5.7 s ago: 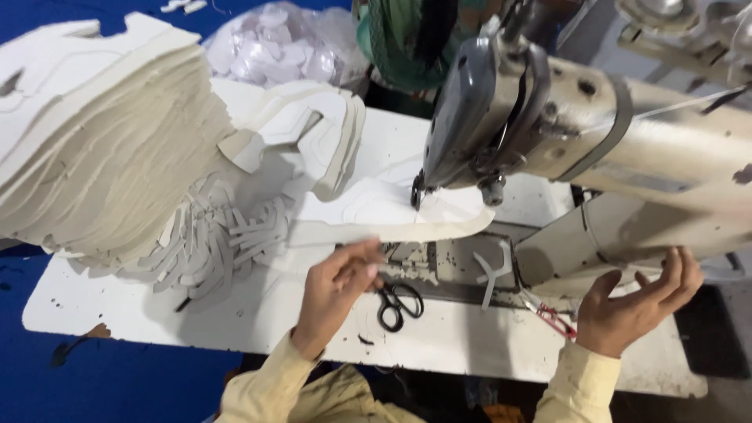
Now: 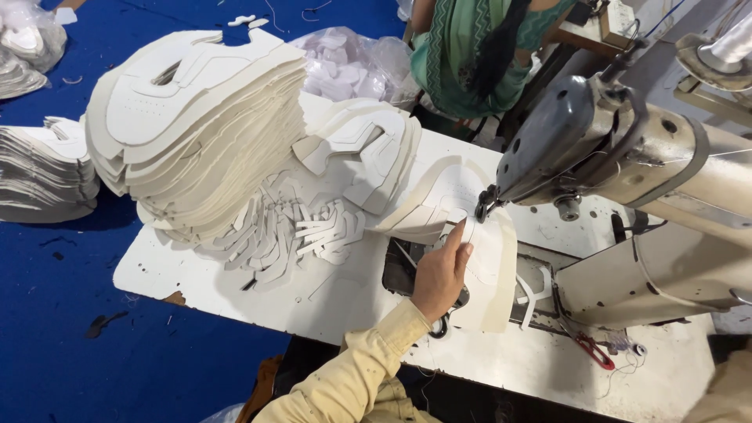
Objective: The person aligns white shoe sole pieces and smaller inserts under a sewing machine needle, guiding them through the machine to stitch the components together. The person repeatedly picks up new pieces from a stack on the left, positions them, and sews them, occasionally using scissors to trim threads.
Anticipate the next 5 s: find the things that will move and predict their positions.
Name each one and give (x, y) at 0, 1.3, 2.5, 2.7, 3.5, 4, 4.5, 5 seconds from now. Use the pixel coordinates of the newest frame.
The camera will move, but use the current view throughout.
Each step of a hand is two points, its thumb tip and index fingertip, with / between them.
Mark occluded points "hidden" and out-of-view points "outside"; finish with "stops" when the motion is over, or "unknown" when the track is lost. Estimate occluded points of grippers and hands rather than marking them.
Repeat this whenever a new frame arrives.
white shoe upper panel: (468, 229) (487, 227) (498, 217) (497, 220) (519, 199) (445, 204) (446, 195) (446, 195)
white shoe upper panel: (176, 80) (176, 80) (176, 80) (176, 80) (176, 80) (176, 80) (167, 57) (379, 286)
left hand: (470, 248)/(464, 221) (467, 244)/(462, 220) (470, 239)/(460, 213) (466, 243)/(460, 217) (468, 180)/(477, 173) (208, 53)/(146, 22) (162, 72)/(86, 66) (348, 290)/(343, 265)

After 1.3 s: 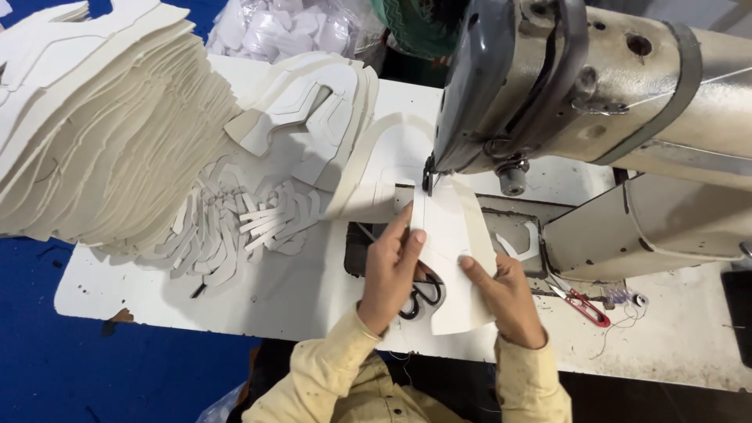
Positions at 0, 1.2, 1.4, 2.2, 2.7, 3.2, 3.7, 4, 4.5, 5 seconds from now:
white shoe upper panel: (432, 217) (442, 204) (440, 209) (461, 181) (391, 189) (368, 187) stops
white shoe upper panel: (65, 53) (65, 53) (65, 53) (65, 53) (65, 53) (45, 64) (327, 294) (427, 305) (431, 290) (429, 292)
left hand: (424, 232)/(420, 201) (426, 226)/(411, 196) (421, 231)/(411, 201) (417, 153)/(429, 143) (33, 61)/outside (41, 86)/outside (283, 309)/(281, 278) (395, 333)/(402, 302) (312, 232)/(307, 225) (307, 249)/(300, 239)
right hand: (464, 262)/(454, 262) (440, 232)/(430, 235) (454, 237)/(455, 234) (461, 194)/(485, 166) (477, 188)/(467, 177) (473, 296)/(476, 272) (427, 341)/(415, 322) (490, 330)/(527, 305) (424, 328)/(433, 303) (427, 322)/(433, 305)

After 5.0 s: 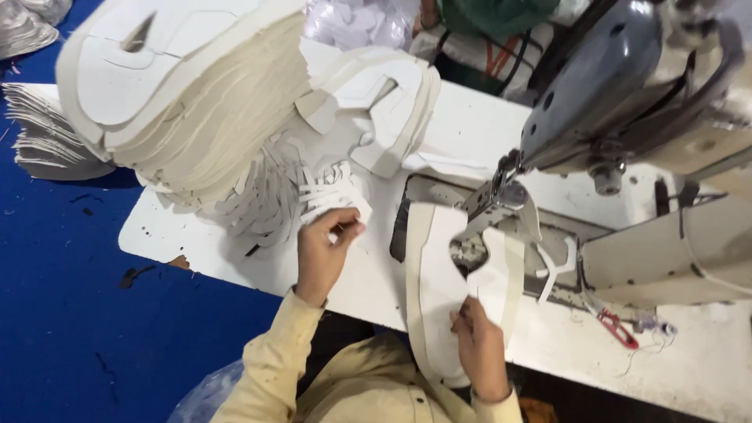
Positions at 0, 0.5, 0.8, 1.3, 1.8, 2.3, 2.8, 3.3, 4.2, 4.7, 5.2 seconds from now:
white shoe upper panel: (458, 288) (442, 273) (445, 273) (444, 275) (449, 275) (448, 276) (446, 278) (446, 280) (459, 255) (455, 225) (462, 207)
small white Y-shaped insert: (344, 217) (428, 279) (436, 274) (438, 272) (442, 270) (444, 279) (441, 285) (439, 285) (467, 259) (469, 222) (465, 196)
left hand: (360, 226)/(355, 216) (428, 294)/(424, 286) (436, 288)/(431, 279) (438, 284)/(435, 275) (439, 286)/(436, 276) (416, 272)/(395, 245) (432, 276)/(424, 258) (423, 271)/(427, 263) (478, 237)/(476, 207) (476, 200)/(482, 169) (474, 189)/(488, 171)
right hand: (455, 315)/(462, 299) (449, 292)/(448, 275) (448, 290)/(447, 272) (451, 288)/(447, 269) (439, 306)/(446, 269) (435, 319)/(449, 284) (432, 323)/(446, 292) (429, 323)/(445, 294) (468, 268)/(455, 271) (473, 230)/(456, 233) (467, 209)/(455, 225)

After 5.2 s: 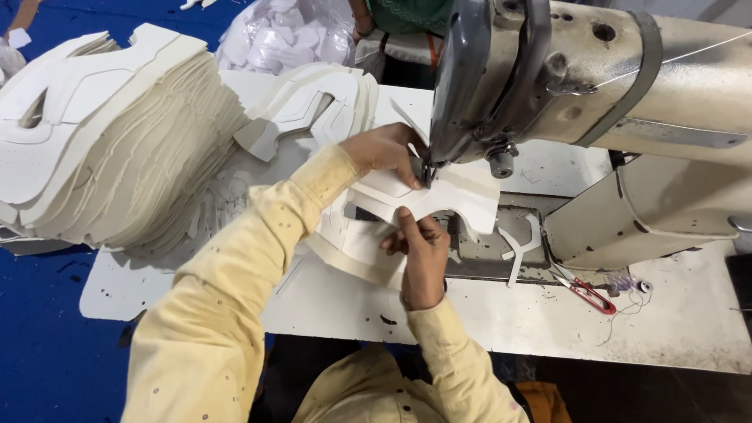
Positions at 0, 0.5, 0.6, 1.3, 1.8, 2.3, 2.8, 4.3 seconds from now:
white shoe upper panel: (404, 118) (404, 118) (404, 118) (404, 118) (404, 118) (404, 118) (360, 151) (269, 166)
white shoe upper panel: (399, 211) (388, 234) (390, 235) (416, 242) (434, 235) (426, 239) stops
small white Y-shaped insert: (402, 200) (415, 200) (417, 198) (413, 202) (415, 207) (407, 215) stops
black scissors: hidden (416, 305) (416, 305) (416, 305) (402, 310) (391, 313) (400, 321) (362, 292)
left hand: (411, 190)/(426, 168) (410, 202)/(395, 183) (411, 198)/(398, 179) (406, 189)/(396, 175) (409, 206)/(395, 191) (367, 188)/(344, 169) (368, 165)/(368, 155) (314, 185)/(295, 175)
right hand: (405, 213)/(399, 230) (424, 208)/(417, 220) (426, 204)/(419, 218) (456, 299)/(470, 266) (498, 265)/(516, 238) (412, 307)/(413, 287) (405, 316)/(413, 300) (369, 294)/(385, 278)

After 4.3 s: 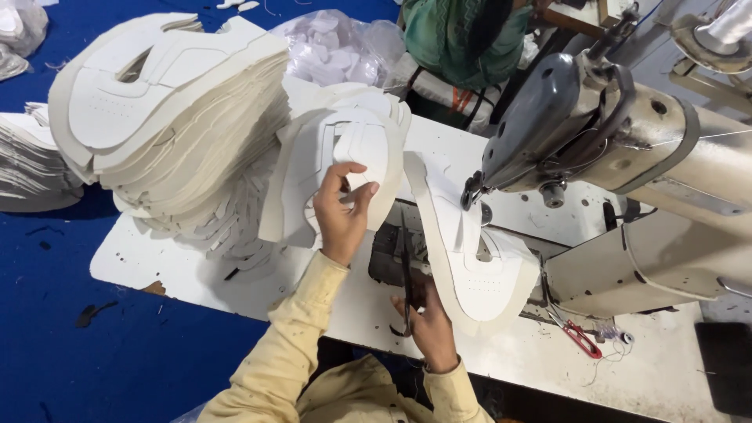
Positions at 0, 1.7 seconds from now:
white shoe upper panel: (337, 159) (361, 133)
black scissors: (408, 288) (423, 268)
left hand: (376, 184)/(364, 171) (436, 321)/(417, 281)
right hand: (393, 297)/(409, 285) (429, 312)/(418, 278)

